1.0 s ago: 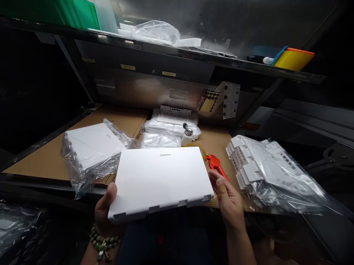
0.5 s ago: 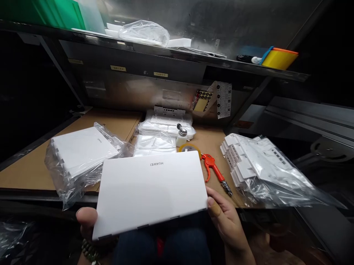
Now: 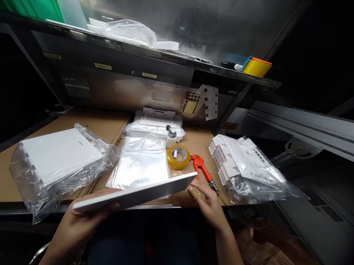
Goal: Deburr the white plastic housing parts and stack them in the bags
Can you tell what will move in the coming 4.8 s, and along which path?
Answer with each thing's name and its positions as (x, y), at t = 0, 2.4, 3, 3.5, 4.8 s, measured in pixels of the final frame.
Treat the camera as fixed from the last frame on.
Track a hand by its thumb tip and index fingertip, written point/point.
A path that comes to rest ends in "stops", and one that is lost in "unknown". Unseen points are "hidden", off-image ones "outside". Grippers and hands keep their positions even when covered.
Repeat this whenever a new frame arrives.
white plastic housing cover: (137, 193) (109, 179) (116, 179) (121, 181) (138, 170)
small white wipe: (175, 154) (171, 133) (111, 184) (125, 177) (162, 176)
left hand: (121, 200)/(122, 193) (102, 194)/(95, 185) (111, 200)/(113, 187) (113, 205)/(115, 195) (77, 176)/(109, 158)
right hand: (191, 188)/(186, 180) (172, 132)/(172, 133) (122, 186)/(113, 181) (135, 179)/(127, 176) (166, 177)/(162, 173)

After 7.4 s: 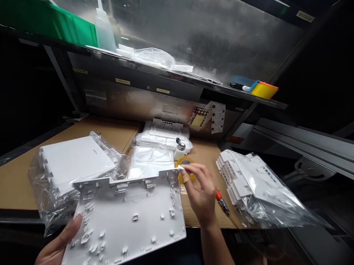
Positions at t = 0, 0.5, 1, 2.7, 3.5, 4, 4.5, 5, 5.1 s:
white plastic housing cover: (130, 219) (138, 217) (153, 206) outside outside outside outside (221, 227) (223, 225)
red air blow gun: (219, 197) (219, 197) (219, 197) outside outside (182, 248) (212, 182) stops
small white wipe: (180, 169) (137, 181) (171, 161) hidden hidden hidden hidden hidden hidden
clear plastic bag: (150, 162) (150, 162) (150, 162) (150, 162) (150, 162) (150, 162) (150, 162) (155, 182) (155, 182)
left hand: (76, 218)/(101, 198) (136, 203)/(127, 181) (142, 198)/(127, 179) outside outside unknown
right hand: (187, 172)/(184, 167) (150, 186)/(144, 179) (175, 163)/(173, 159) outside outside (182, 258)/(179, 257) (203, 197)/(197, 195) (258, 238)/(241, 225) (264, 238)/(246, 224)

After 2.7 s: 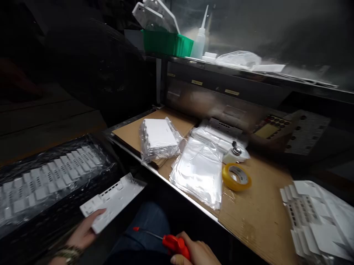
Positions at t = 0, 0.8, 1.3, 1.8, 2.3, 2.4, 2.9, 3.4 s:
white plastic housing cover: (113, 200) (119, 189) (140, 198) (169, 209) (268, 256) (272, 255) (267, 251) (189, 213)
red air blow gun: (176, 245) (187, 237) (219, 231) (272, 199) stops
clear plastic bag: (199, 171) (199, 171) (199, 171) (199, 171) (201, 167) (201, 167) (200, 167) (202, 163)
right hand: (171, 258)/(175, 248) (183, 250)/(187, 248) (218, 238)/(212, 238) (254, 205)/(244, 202) outside outside outside (233, 210)/(214, 202)

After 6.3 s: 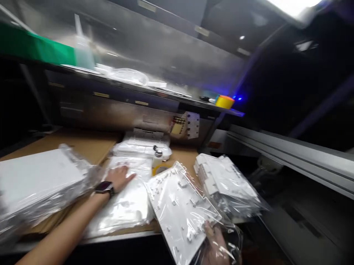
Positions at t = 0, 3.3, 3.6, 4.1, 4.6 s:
white plastic housing cover: (180, 210) (227, 171) stops
white plastic housing cover: hidden (198, 180) (110, 217) (111, 222) (99, 221)
clear plastic bag: (185, 217) (231, 179) stops
left hand: (135, 176)/(132, 168) (117, 186)/(133, 181) (71, 199)/(94, 191) (71, 210)/(90, 199) (54, 219)/(74, 203)
right hand: (210, 224)/(208, 212) (211, 195)/(206, 183) (161, 200)/(154, 193) (164, 196)/(160, 186) (158, 174)/(161, 172)

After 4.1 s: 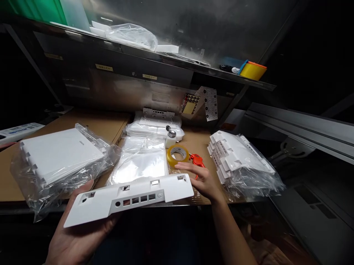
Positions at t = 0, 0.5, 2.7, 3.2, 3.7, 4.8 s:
white plastic housing cover: (133, 197) (121, 195) (119, 196) hidden hidden (129, 181)
small white wipe: hidden hidden (185, 164) (161, 174) (157, 179) (97, 223)
left hand: (94, 185)/(110, 176) (80, 193)/(96, 179) (80, 213)/(86, 184) unknown
right hand: (182, 176)/(177, 166) (171, 154)/(173, 153) (184, 166)/(183, 163) (163, 176)/(161, 174) (159, 182)/(157, 180) (108, 224)/(98, 222)

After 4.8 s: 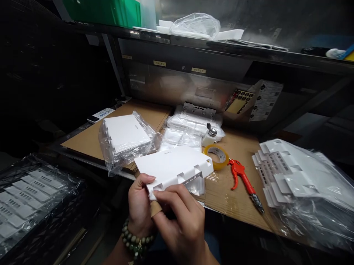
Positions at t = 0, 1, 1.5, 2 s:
white plastic housing cover: (174, 168) (167, 174) (177, 181) (184, 180)
small white wipe: (153, 196) (251, 185) (234, 180) (258, 180)
left hand: (156, 176)/(162, 157) (142, 165)/(147, 158) (127, 174)/(147, 162) (175, 188)/(169, 174)
right hand: (159, 200)/(154, 196) (252, 184)/(249, 182) (237, 181)/(226, 174) (255, 185)/(257, 177)

